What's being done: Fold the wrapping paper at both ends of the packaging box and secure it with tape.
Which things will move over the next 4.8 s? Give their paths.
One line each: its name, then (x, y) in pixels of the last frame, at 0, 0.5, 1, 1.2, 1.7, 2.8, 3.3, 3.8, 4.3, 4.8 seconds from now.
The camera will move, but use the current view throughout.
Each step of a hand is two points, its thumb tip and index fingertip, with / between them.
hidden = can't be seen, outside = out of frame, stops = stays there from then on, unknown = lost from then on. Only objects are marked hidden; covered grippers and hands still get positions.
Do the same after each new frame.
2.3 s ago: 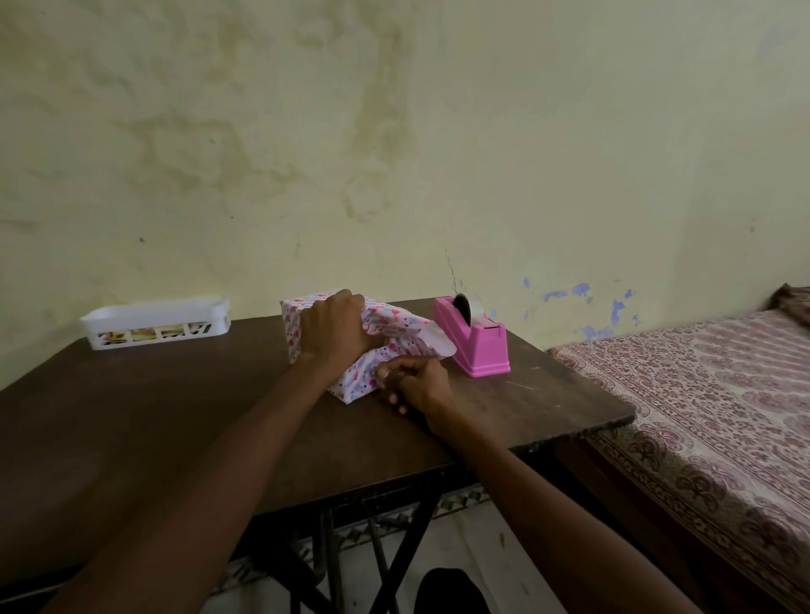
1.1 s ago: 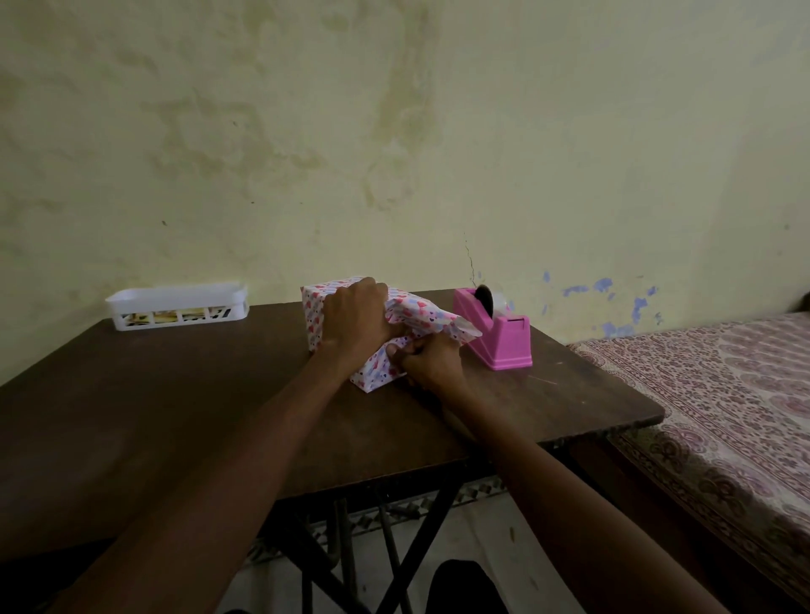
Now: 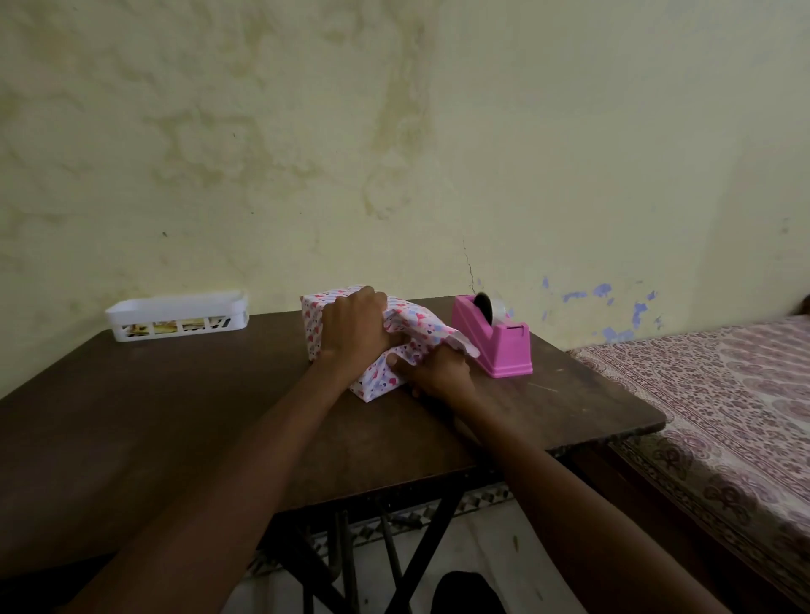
box wrapped in pink patterned paper: (380, 341) (381, 341) (381, 342) (380, 341) (341, 326) (307, 348) stops
left hand: (414, 327)/(382, 304) (415, 325)/(381, 307) (415, 324)/(381, 307) (413, 324)/(381, 306) (334, 318)/(314, 296) (233, 412)/(231, 355) (297, 383)/(292, 319) (316, 457)/(330, 437) (262, 386)/(260, 363) (290, 412)/(285, 376)
right hand: (389, 353)/(414, 345) (390, 383)/(413, 377) (392, 381)/(417, 379) (390, 384)/(420, 384) (392, 322)/(395, 314) (338, 337)/(330, 324) (344, 334)/(329, 323) (341, 330)/(329, 320) (343, 330)/(329, 320) (338, 341)/(328, 322)

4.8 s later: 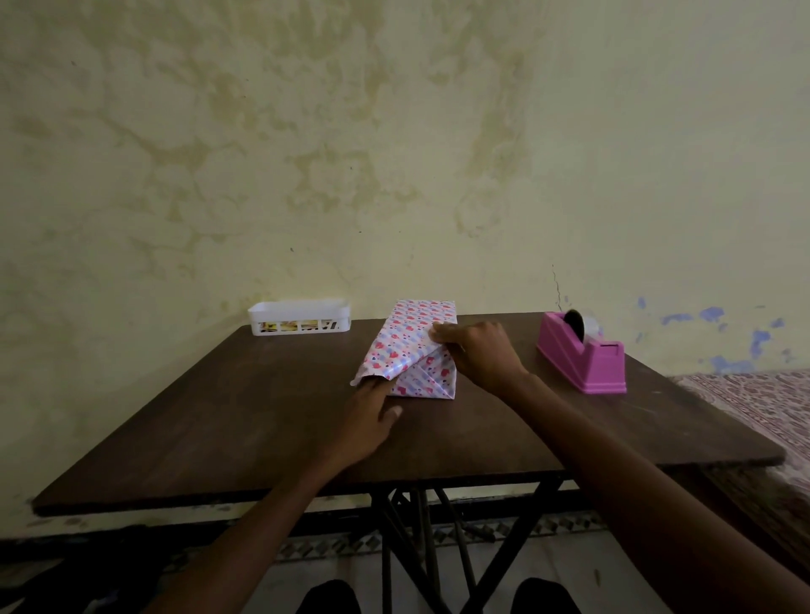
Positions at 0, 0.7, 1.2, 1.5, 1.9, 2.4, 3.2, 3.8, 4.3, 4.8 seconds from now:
left hand: (400, 403)/(395, 372) (409, 367)/(390, 320) (398, 398)/(405, 371) (399, 395)/(403, 370) (401, 395)/(405, 375) (392, 394)/(403, 370) (373, 373)/(361, 352) (353, 383)/(352, 360) (342, 389)/(350, 381) (363, 386)/(354, 363)
right hand: (440, 346)/(431, 329) (441, 349)/(431, 330) (450, 344)/(433, 331) (449, 337)/(436, 328) (445, 332)/(435, 326) (446, 351)/(437, 333) (450, 344)/(440, 341) (450, 345)/(441, 345) stops

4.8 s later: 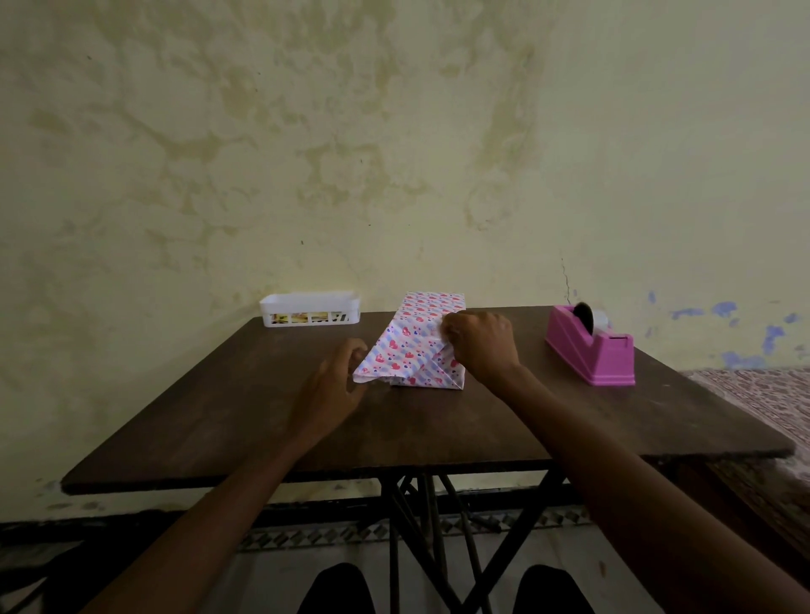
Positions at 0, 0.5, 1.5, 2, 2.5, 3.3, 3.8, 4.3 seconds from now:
left hand: (375, 375)/(366, 352) (364, 374)/(378, 362) (362, 358)/(367, 363) (426, 363)/(401, 315) (391, 387)/(388, 343) (395, 373)/(409, 347) (389, 403)/(407, 364) (388, 410)/(397, 364)
right hand: (457, 339)/(451, 339) (460, 335)/(452, 338) (457, 332)/(452, 339) (455, 332)/(453, 337) (432, 361)/(444, 327) (435, 323)/(452, 328) (437, 314)/(454, 322) (447, 325)/(452, 315)

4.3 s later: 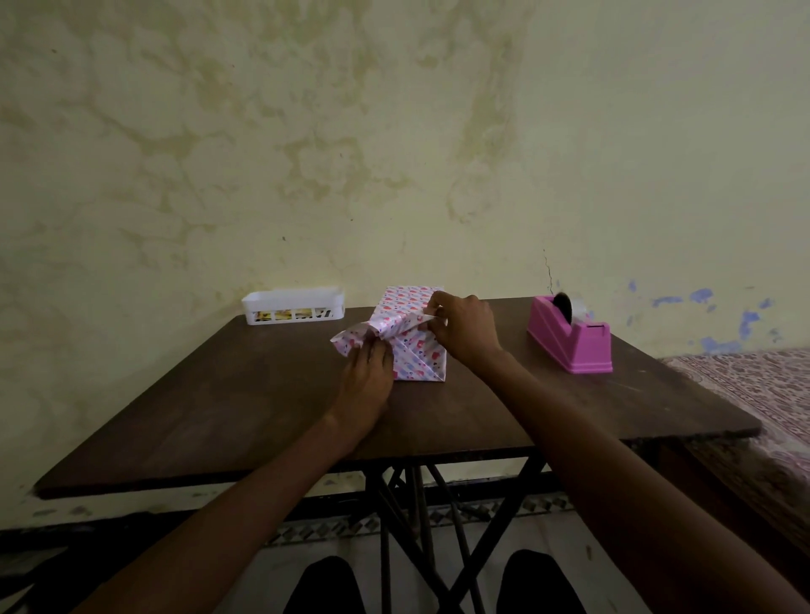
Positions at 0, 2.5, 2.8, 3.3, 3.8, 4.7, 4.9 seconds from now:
left hand: (369, 404)/(378, 358) (336, 375)/(346, 362) (339, 379)/(346, 369) (339, 311)/(337, 317) (390, 343)/(366, 329) (397, 352)/(363, 317) (396, 344)/(364, 316)
right hand: (426, 318)/(431, 307) (441, 333)/(430, 324) (443, 332)/(431, 324) (440, 333)/(429, 324) (423, 322)/(423, 315) (412, 340)/(429, 326) (412, 340)/(428, 327)

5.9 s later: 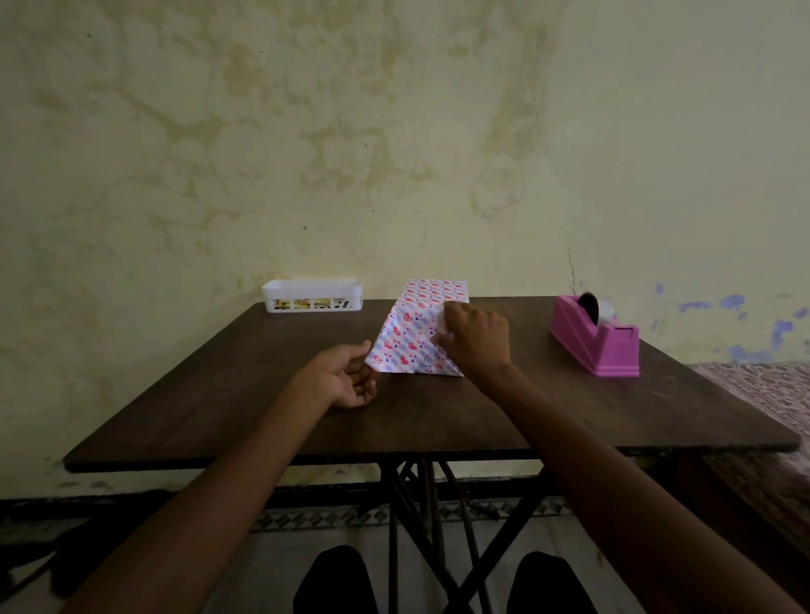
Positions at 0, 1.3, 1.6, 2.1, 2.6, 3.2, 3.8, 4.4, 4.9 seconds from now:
left hand: (380, 347)/(380, 362) (405, 338)/(387, 341) (405, 329)/(388, 330) (408, 335)/(390, 333) (402, 336)/(392, 330) (420, 333)/(394, 306) (423, 335)/(406, 316) (430, 340)/(402, 310) (416, 347)/(406, 332)
right hand: (437, 333)/(449, 321) (437, 332)/(450, 319) (436, 334)/(448, 322) (435, 333)/(448, 319) (435, 334)/(448, 316) (425, 355)/(451, 333) (419, 347)/(447, 335) (427, 362)/(446, 337) (428, 367)/(446, 337)

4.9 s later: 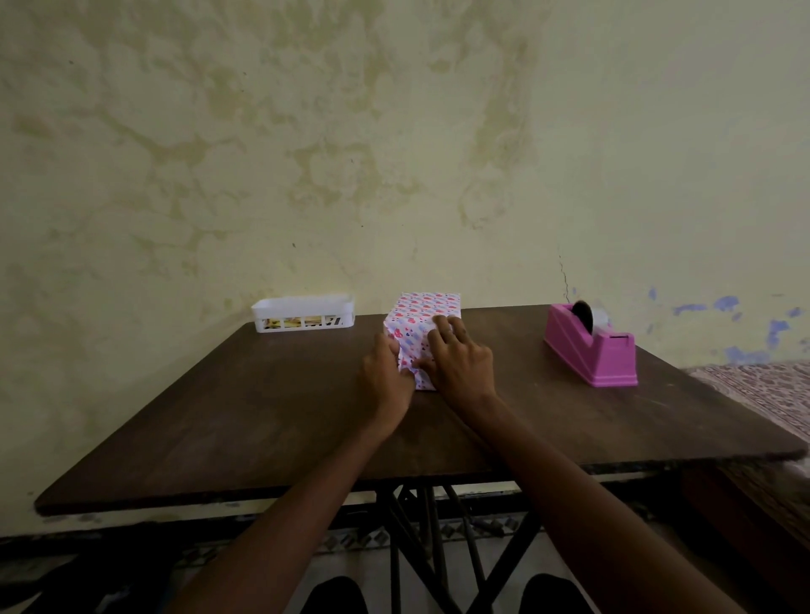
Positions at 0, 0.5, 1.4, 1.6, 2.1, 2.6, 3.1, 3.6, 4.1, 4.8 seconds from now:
box wrapped in pink patterned paper: (421, 339) (421, 339) (426, 342) (442, 341) (506, 335) stops
piece of clear tape: hidden hidden hidden hidden hidden hidden hidden (620, 347) (573, 359) (513, 348)
left hand: (408, 365)/(397, 349) (418, 369)/(406, 352) (410, 356)/(415, 353) (430, 356)/(432, 354) (496, 352)/(497, 347) (500, 357)/(501, 349) stops
right hand: (421, 384)/(439, 353) (418, 379)/(438, 343) (428, 373)/(442, 340) (451, 374)/(458, 342) (539, 337)/(541, 311) (614, 325)/(620, 349) (608, 321)/(601, 332) (616, 353)/(615, 360) (578, 359)/(578, 369) (517, 344)/(525, 363)

